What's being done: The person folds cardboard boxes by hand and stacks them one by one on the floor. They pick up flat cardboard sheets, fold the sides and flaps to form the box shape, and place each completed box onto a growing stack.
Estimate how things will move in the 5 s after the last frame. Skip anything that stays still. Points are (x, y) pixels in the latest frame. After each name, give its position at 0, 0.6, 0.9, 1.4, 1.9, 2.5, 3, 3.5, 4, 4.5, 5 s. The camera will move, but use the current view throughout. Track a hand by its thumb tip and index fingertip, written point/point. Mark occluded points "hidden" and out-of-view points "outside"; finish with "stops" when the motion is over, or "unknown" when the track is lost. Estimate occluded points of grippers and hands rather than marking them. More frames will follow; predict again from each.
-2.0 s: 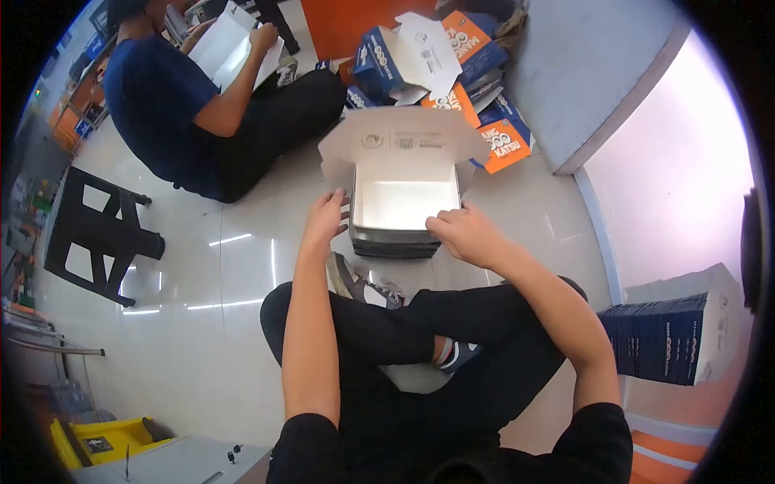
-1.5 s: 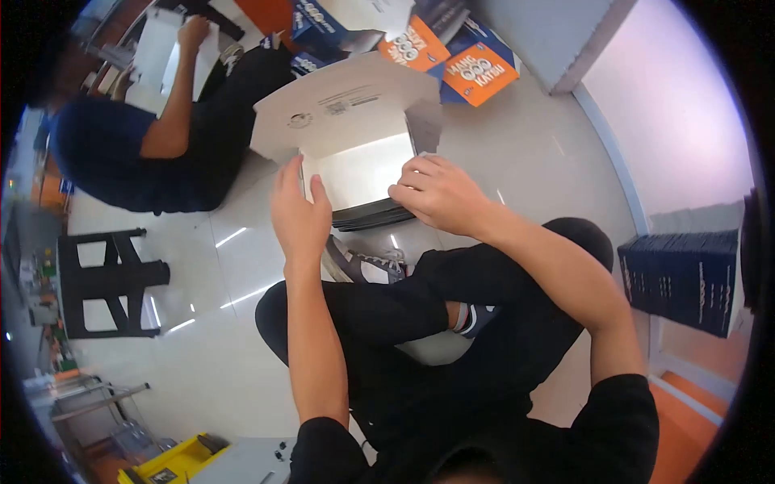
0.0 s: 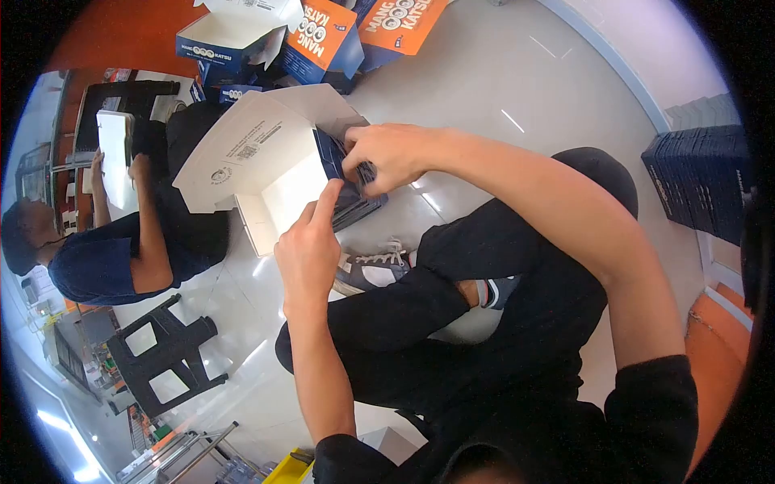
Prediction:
stack of nested cardboard boxes: (357, 206) (355, 207) (364, 204) (338, 214) (343, 214) stops
blue and orange cardboard box: (285, 181) (281, 177) (293, 185) (298, 182) (301, 183) (310, 181) (234, 236) hidden hidden hidden hidden
blue and orange cardboard box: (400, 24) (400, 24) (400, 24) (400, 24) (400, 24) (411, 16) (219, 334) (261, 230) (259, 195) (255, 184) (258, 190)
left hand: (327, 214)/(335, 179) (314, 211)/(321, 174) (340, 219)/(352, 188) (245, 200)/(238, 197) (254, 204)/(249, 203) (275, 213)/(264, 210) (288, 254)/(233, 233) (205, 240)/(213, 234) (242, 215)/(223, 209) (238, 214)/(232, 198) (300, 216)/(263, 179)
right hand: (371, 186)/(365, 178) (364, 183)/(363, 186) (368, 185)/(365, 186) (333, 160)/(350, 155) (338, 144)/(359, 145) outside (276, 285)/(258, 223) (360, 219)/(338, 167) (330, 208)/(335, 190) (327, 201)/(315, 191) (345, 201)/(303, 174)

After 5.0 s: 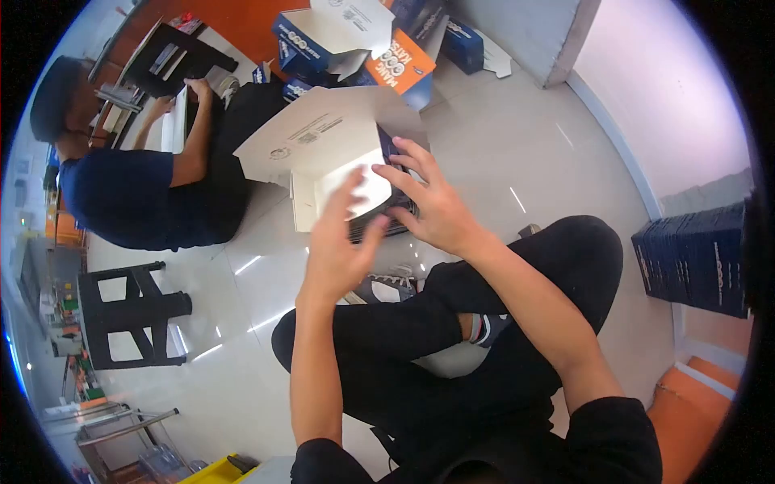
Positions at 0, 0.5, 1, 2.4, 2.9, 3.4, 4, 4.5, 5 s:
stack of nested cardboard boxes: (378, 223) (395, 197) (386, 204) (389, 217) (378, 202) (460, 206) (455, 197) (456, 196) (433, 207)
blue and orange cardboard box: (339, 169) (335, 160) (337, 160) (349, 178) (371, 181) (450, 197) (448, 190) (445, 191) (418, 200)
left hand: (363, 206)/(348, 162) (371, 216)/(394, 189) (369, 209)/(389, 186) (392, 185)/(385, 187) (316, 188)/(311, 186) (429, 215)/(402, 201) (424, 210)/(396, 201) (404, 212)/(398, 200) (378, 223)/(360, 199)
right hand: (396, 209)/(378, 172) (398, 198)/(394, 152) (399, 195)/(391, 161) (402, 208)/(402, 200) (442, 195)/(427, 186) (493, 159)/(509, 165) (495, 162)/(506, 163) (496, 161)/(506, 162) (480, 177)/(492, 180)

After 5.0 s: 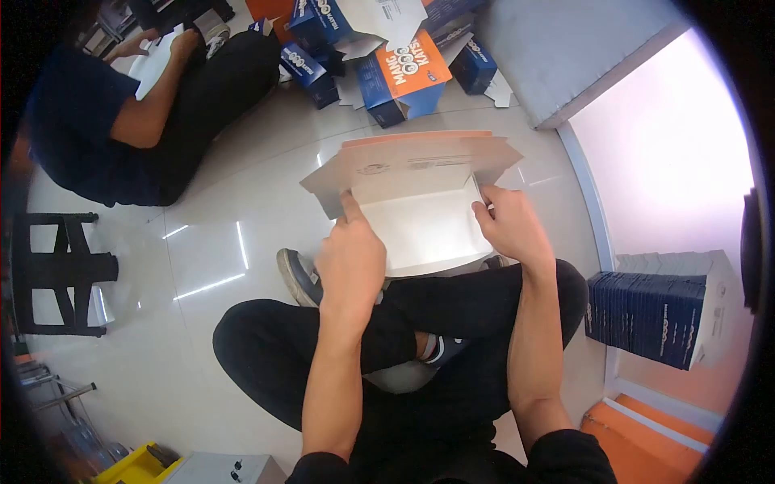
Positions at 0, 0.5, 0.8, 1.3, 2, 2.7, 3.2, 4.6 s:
stack of nested cardboard boxes: (418, 220) (384, 218) (375, 207) (382, 211) (392, 277) (415, 272) (418, 251) (417, 249)
blue and orange cardboard box: (415, 212) (382, 212) (372, 201) (382, 208) hidden hidden hidden hidden
blue and orange cardboard box: (354, 21) (354, 21) (352, 4) outside (386, 185) (357, 181) (348, 188) (366, 205)
left hand: (360, 225)/(344, 194) (329, 232)/(314, 205) (322, 234)/(304, 210) (325, 222)/(311, 195) (321, 215)/(316, 197) (387, 252)/(435, 210) (381, 267)/(422, 237) (410, 215)/(416, 212)
right hand: (478, 203)/(486, 208) (499, 109)/(493, 119) (335, 36)/(359, 19) outside (465, 249)/(458, 240) (429, 258)/(443, 193) (425, 238)/(422, 221) (430, 215)/(431, 205)

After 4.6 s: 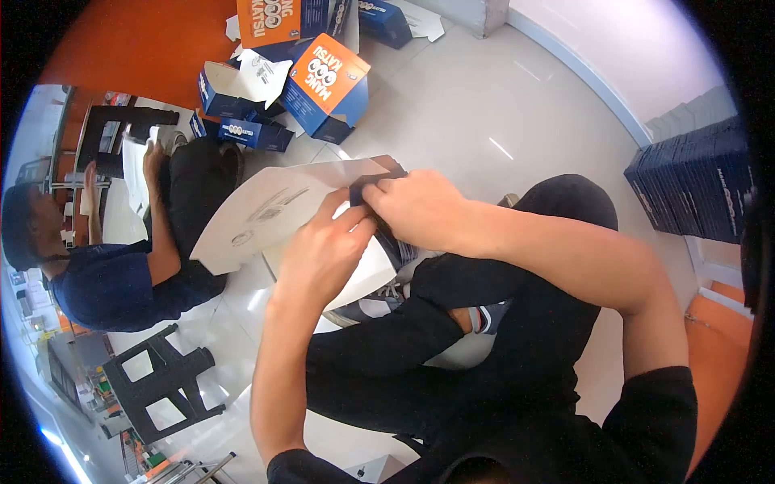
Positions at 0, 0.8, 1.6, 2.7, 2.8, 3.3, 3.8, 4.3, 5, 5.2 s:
stack of nested cardboard boxes: (397, 246) (398, 256) (366, 267) (375, 265) (375, 265) (375, 265) (375, 265) (393, 247) (379, 209) (380, 209)
blue and orange cardboard box: (327, 85) (327, 85) (314, 86) (227, 307) (249, 266) (293, 245) (300, 241) (308, 234) (307, 222) (305, 219)
left hand: (357, 230)/(364, 222) (271, 246)/(267, 237) (268, 255)/(268, 255) (166, 293)/(166, 265) (188, 264)/(192, 241) (263, 279)/(244, 259) (308, 278)/(283, 248) (361, 278)/(378, 243) stops
right hand: (389, 211)/(385, 200) (378, 203)/(393, 202) (349, 73)/(351, 72) (403, 352)/(320, 136) (376, 308)/(304, 136) (354, 281)/(310, 181) (394, 257)/(329, 179) (409, 231)/(342, 224) (402, 238)/(390, 234) (401, 245)/(389, 242)

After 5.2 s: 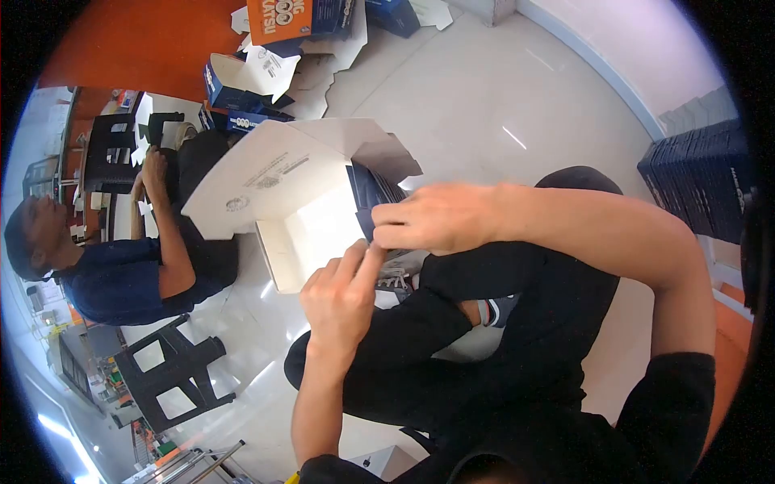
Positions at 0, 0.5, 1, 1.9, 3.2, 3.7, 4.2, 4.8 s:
stack of nested cardboard boxes: (387, 200) (392, 207) (391, 238) (406, 242) (332, 310) (332, 310) (386, 269) (400, 271)
blue and orange cardboard box: (309, 212) (320, 225) (323, 224) (333, 228) hidden hidden hidden hidden
blue and orange cardboard box: hidden hidden (336, 76) (336, 76) (281, 249) (289, 246) (298, 237) (323, 238)
left hand: (367, 267)/(379, 236) (376, 277)/(383, 266) (266, 223)/(257, 216) (275, 233)/(267, 223) (263, 286)/(253, 263) (262, 276)/(244, 260) (335, 289)/(345, 263) (378, 303)/(390, 275)
right hand: (405, 238)/(393, 234) (411, 251)/(404, 245) (369, 199)/(385, 192) (371, 189)/(395, 194) (389, 283)/(354, 292) (369, 286)/(348, 283) (400, 236)/(380, 207) (397, 239)/(399, 229)

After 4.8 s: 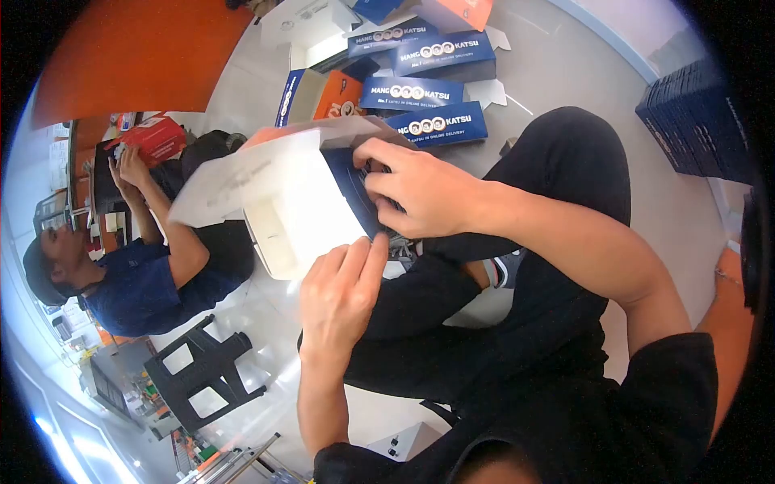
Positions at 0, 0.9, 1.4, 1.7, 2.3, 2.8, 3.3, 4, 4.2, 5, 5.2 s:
stack of nested cardboard boxes: (390, 232) (377, 226) (380, 230) (378, 225) (391, 209) (352, 235) (318, 281) (318, 281) (318, 281) (360, 248) (365, 253)
blue and orange cardboard box: (303, 206) (297, 197) (299, 204) (311, 198) (323, 202) (315, 203) (197, 313) hidden hidden hidden hidden
blue and orange cardboard box: (436, 11) (436, 11) (436, 11) (420, 4) outside outside (401, 176) (327, 166) (319, 174) (284, 193) (292, 191)
left hand: (369, 265)/(376, 235) (346, 165)/(336, 184) (364, 172)/(358, 182) (261, 194)/(248, 200) (263, 217)/(266, 219) (256, 225)/(253, 222) (292, 338)/(198, 268) (238, 244)/(243, 232) (245, 239)/(240, 235) (306, 269)/(299, 246) (321, 268)/(324, 247)
right hand: (382, 201)/(382, 191) (384, 197)/(385, 185) (386, 189)/(381, 165) (369, 181)/(379, 168) (368, 8)/outside outside (114, 269)/(87, 286) (352, 249)/(303, 213) (350, 253)/(305, 231) (361, 250)/(341, 210) (372, 245)/(355, 219)

